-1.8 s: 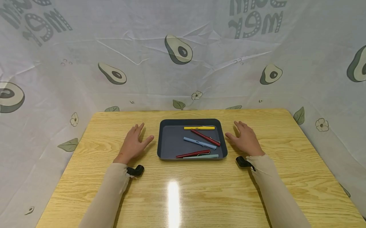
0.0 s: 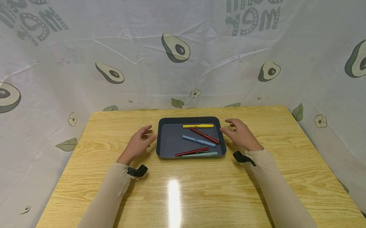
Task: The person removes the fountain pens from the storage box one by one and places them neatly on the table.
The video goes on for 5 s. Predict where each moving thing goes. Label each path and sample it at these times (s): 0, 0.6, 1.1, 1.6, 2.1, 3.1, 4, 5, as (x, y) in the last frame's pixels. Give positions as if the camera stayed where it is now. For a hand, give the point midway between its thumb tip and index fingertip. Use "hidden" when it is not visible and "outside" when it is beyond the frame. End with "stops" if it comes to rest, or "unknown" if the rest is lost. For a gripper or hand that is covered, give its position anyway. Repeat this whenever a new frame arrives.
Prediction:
left hand: (158, 130) (161, 132) (164, 133) stops

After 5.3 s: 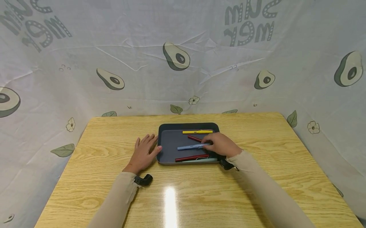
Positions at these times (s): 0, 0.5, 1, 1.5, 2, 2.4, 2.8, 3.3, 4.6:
light blue fountain pen: (194, 146) (196, 144) (201, 142) (201, 139) (201, 138) (201, 138) (202, 136) (205, 134) (229, 128)
right hand: (206, 147) (209, 142) (215, 140) (215, 138) (216, 138) (216, 137) (218, 135) (221, 133) (245, 126)

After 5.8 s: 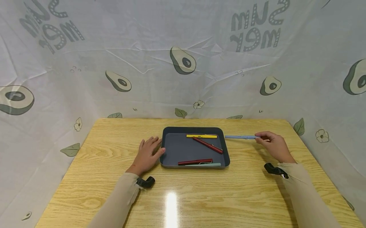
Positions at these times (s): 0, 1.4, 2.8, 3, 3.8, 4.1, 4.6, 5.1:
light blue fountain pen: (242, 137) (240, 142) (234, 148) stops
right hand: (259, 137) (253, 142) (236, 143) (236, 144) (232, 143) (230, 141) (224, 142) (214, 149)

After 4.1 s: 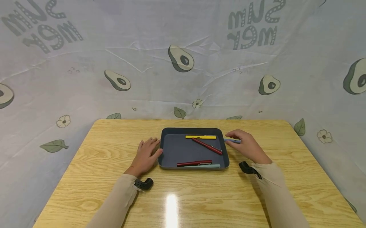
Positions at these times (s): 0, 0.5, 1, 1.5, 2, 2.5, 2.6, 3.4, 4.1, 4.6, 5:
dark red fountain pen: (194, 163) (194, 163) (194, 163) (194, 163) (195, 161) (192, 156) (192, 156) (192, 152) (190, 151) stops
right hand: (228, 139) (223, 140) (213, 146) (204, 161) (208, 160) (206, 155) (205, 155) (205, 153) stops

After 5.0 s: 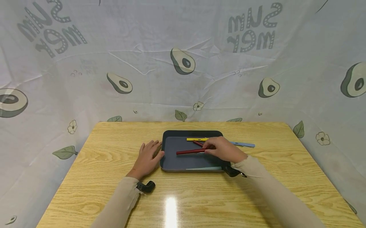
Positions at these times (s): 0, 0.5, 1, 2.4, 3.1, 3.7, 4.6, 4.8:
dark red fountain pen: (194, 151) (197, 151) (203, 148) (235, 131) (238, 133) (237, 134) (236, 134) (233, 130)
right hand: (207, 152) (211, 151) (217, 149) (250, 133) (252, 134) (247, 135) (249, 133) (248, 131)

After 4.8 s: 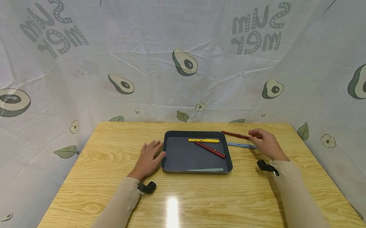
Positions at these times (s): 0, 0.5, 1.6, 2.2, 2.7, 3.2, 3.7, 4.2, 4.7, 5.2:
right hand: (252, 135) (245, 136) (239, 139) (235, 140) (234, 142) (234, 142) (230, 144) (222, 141) (215, 139) (213, 149)

